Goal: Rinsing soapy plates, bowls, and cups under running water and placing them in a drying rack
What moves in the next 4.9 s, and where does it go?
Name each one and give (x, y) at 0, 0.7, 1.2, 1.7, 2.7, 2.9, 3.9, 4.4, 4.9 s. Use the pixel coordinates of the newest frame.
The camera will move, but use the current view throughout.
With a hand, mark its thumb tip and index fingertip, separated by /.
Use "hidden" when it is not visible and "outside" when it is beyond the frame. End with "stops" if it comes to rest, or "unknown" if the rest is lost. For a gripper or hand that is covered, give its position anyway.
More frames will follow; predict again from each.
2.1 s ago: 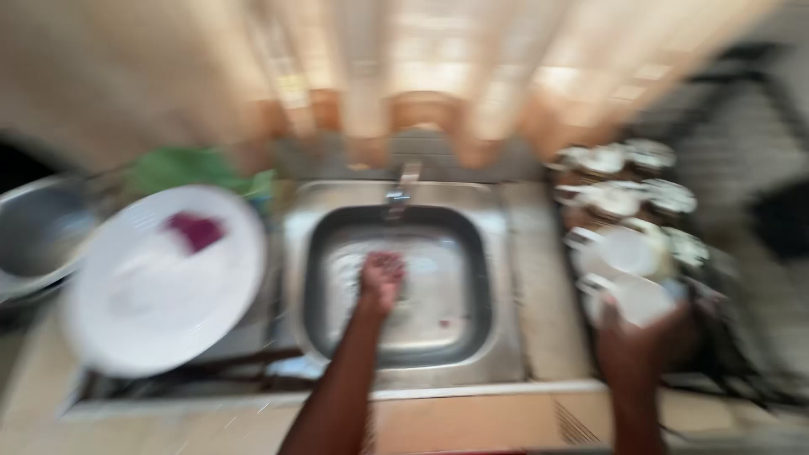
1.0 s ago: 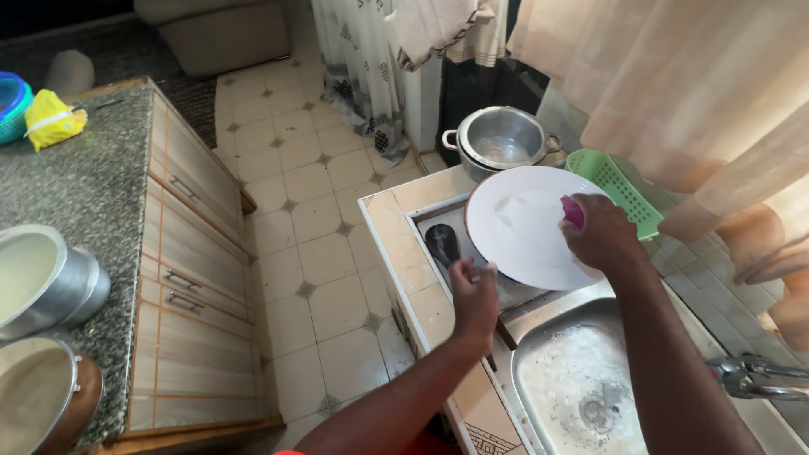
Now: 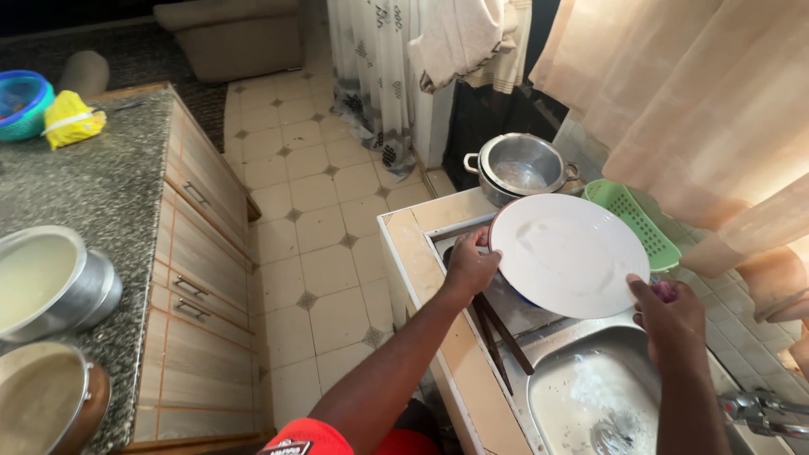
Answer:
white plate: (569, 255) (564, 265) (563, 262) (532, 255) outside outside outside outside outside
purple scouring pad: (662, 291) (662, 314) (660, 314) (647, 306) (596, 259) stops
left hand: (497, 252)/(489, 232) (497, 239)/(495, 215) (498, 228)/(495, 209) (468, 264)/(475, 239) (609, 405)/(613, 406) (608, 386)/(604, 387) (591, 381)/(599, 385) (581, 374)/(590, 379) (588, 376)/(596, 381)
right hand: (632, 275)/(652, 294) (634, 301)/(648, 301) (627, 294)/(641, 298) (623, 282)/(641, 283) outside outside outside outside outside

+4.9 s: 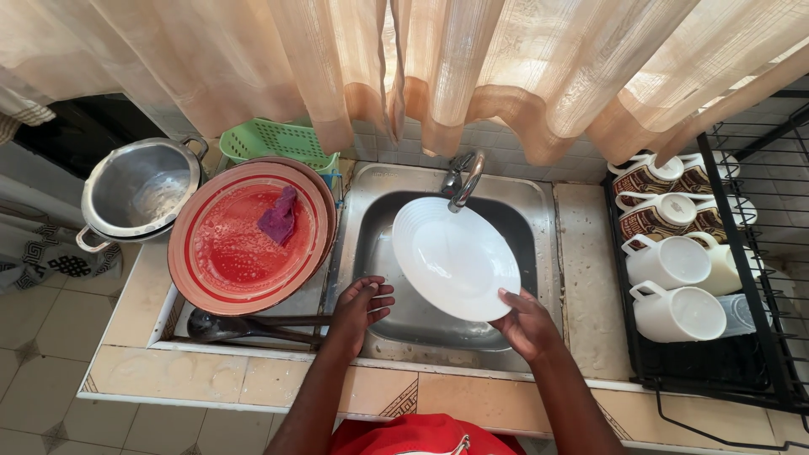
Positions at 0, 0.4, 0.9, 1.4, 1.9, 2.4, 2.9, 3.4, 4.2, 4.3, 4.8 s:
white plate: (456, 259) (478, 278) (514, 246) (494, 226) (447, 256) (470, 291) (467, 279) (459, 264) (450, 255) (450, 259) (435, 257)
left hand: (374, 287)/(382, 280) (379, 287)/(389, 282) (385, 286)/(393, 280) (380, 284)/(389, 279) (388, 265)/(388, 249) (409, 273)/(414, 265) (420, 269)/(426, 260) (405, 249)/(427, 249) (390, 248)/(414, 248) (392, 249)/(415, 249) (391, 246)/(396, 245)
right hand: (502, 291)/(495, 277) (524, 304)/(524, 286) (546, 291)/(555, 274) (523, 266)/(527, 251) (497, 280)/(493, 266) (525, 289)/(534, 257) (517, 280)/(530, 259) (428, 239)/(453, 215) (464, 290)/(488, 264) (465, 268)/(490, 242) (445, 265)/(463, 243)

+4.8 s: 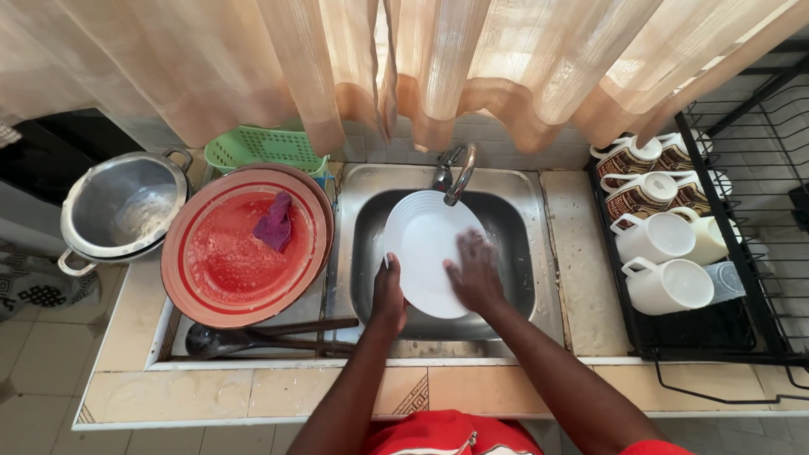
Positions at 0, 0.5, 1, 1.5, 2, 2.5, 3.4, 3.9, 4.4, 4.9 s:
white plate: (435, 253) (453, 255) (464, 252) (468, 248) (448, 249) (455, 258) (475, 272) (468, 250) (461, 266) (443, 262)
left hand: (390, 246)/(393, 245) (392, 250)/(416, 249) (394, 244)/(427, 246) (397, 245)/(430, 246) (399, 254)/(409, 247) (413, 285)/(397, 273) (412, 248)/(432, 236) (408, 245)/(418, 239) (401, 257)/(408, 246) (387, 260)/(393, 249)
right hand: (444, 261)/(459, 237) (416, 256)/(423, 222) (418, 229)/(446, 193) (420, 227)/(435, 193) (446, 296)/(443, 269) (501, 265)/(512, 251) (515, 314)/(482, 287) (456, 314)/(442, 289) (416, 235)/(426, 206) (438, 208)/(440, 203)

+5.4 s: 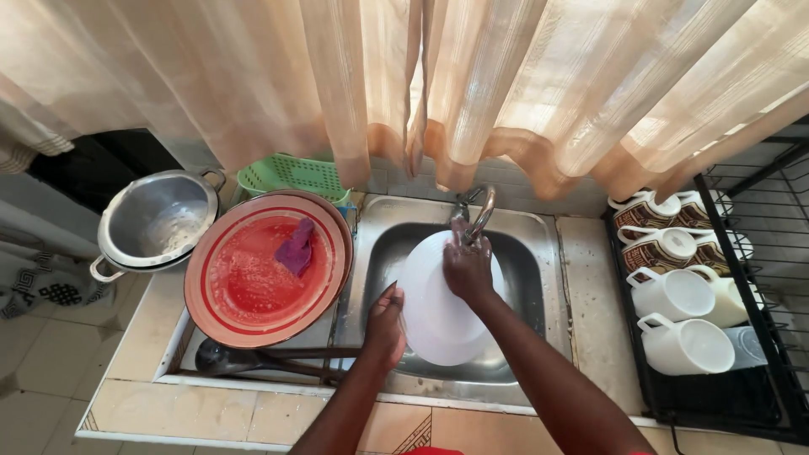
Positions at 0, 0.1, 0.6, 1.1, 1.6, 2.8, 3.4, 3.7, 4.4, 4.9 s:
white plate: (449, 298) (452, 299) (446, 287) (465, 286) (476, 269) (457, 314) (449, 293) (448, 278) (482, 289) (620, 305)
left hand: (400, 289)/(407, 277) (402, 291)/(406, 277) (386, 281)/(391, 274) (397, 259)/(402, 256) (467, 293)/(445, 254) (420, 256)/(421, 270) (414, 267)/(423, 263) (395, 264)/(404, 260) (421, 275)/(434, 273) (441, 298)/(451, 296)
right hand: (449, 243)/(452, 219) (438, 246)/(437, 239) (486, 244)/(485, 249) (530, 275)/(519, 265) (542, 271)/(533, 258) (524, 290)/(514, 287) (496, 256)/(486, 263) (498, 267)/(504, 258) (523, 318)/(513, 290) (724, 308)/(688, 294)

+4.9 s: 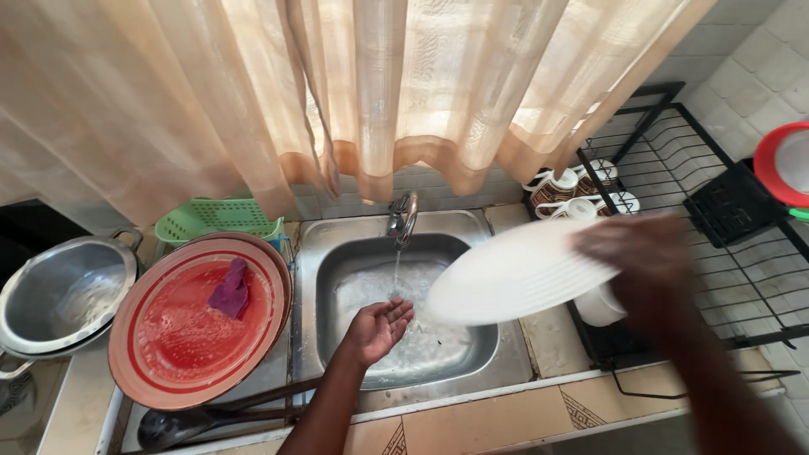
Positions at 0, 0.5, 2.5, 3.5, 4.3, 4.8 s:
white plate: (528, 270) (738, 74) hidden hidden hidden hidden
purple scouring pad: (230, 291) (230, 291) (230, 291) (268, 276) (281, 262) (257, 260)
red plate with pink rim: (197, 322) (197, 322) (197, 322) (205, 323) (200, 319) (109, 404)
left hand: (391, 306)/(401, 302) (395, 311)/(403, 308) (384, 328)/(391, 326) (160, 393)/(134, 388) (132, 393)/(110, 378) outside
right hand: (602, 252)/(576, 247) outside (542, 201)/(509, 187) (271, 297)/(254, 281) (266, 269)/(250, 266) (253, 277)/(226, 261)

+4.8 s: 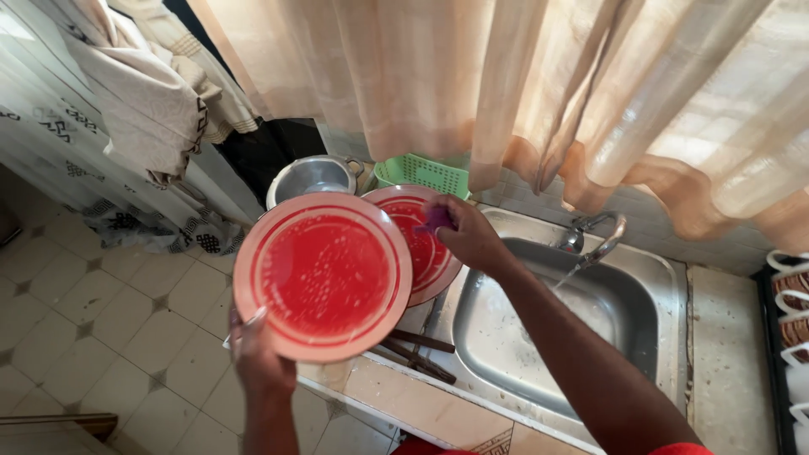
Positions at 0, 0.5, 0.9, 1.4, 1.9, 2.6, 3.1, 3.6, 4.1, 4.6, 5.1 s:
purple scouring pad: (436, 219) (421, 240) stops
red plate with pink rim: (324, 277) (487, 362) (555, 350) (561, 338) (584, 338) (542, 310) (562, 301) (582, 319) (554, 324) (544, 319) (559, 306)
left hand: (271, 314)/(268, 288) (424, 352)/(418, 311) (500, 326)/(499, 297) (506, 303)/(515, 303) (513, 308)/(523, 314) (483, 290)/(496, 283) (489, 290)/(497, 284) (512, 307)/(523, 311) (516, 296)/(514, 279) (513, 323)/(509, 278) (511, 309)/(508, 284)
right hand: (439, 230)/(425, 209) (571, 322)/(539, 319) (637, 372)/(618, 357) (630, 365)/(620, 348) (642, 384)/(638, 366) (597, 354)/(594, 338) (624, 339)/(625, 321) (649, 346)/(646, 333) (620, 357)/(611, 347) (592, 347)/(584, 333) (632, 347)/(630, 324)

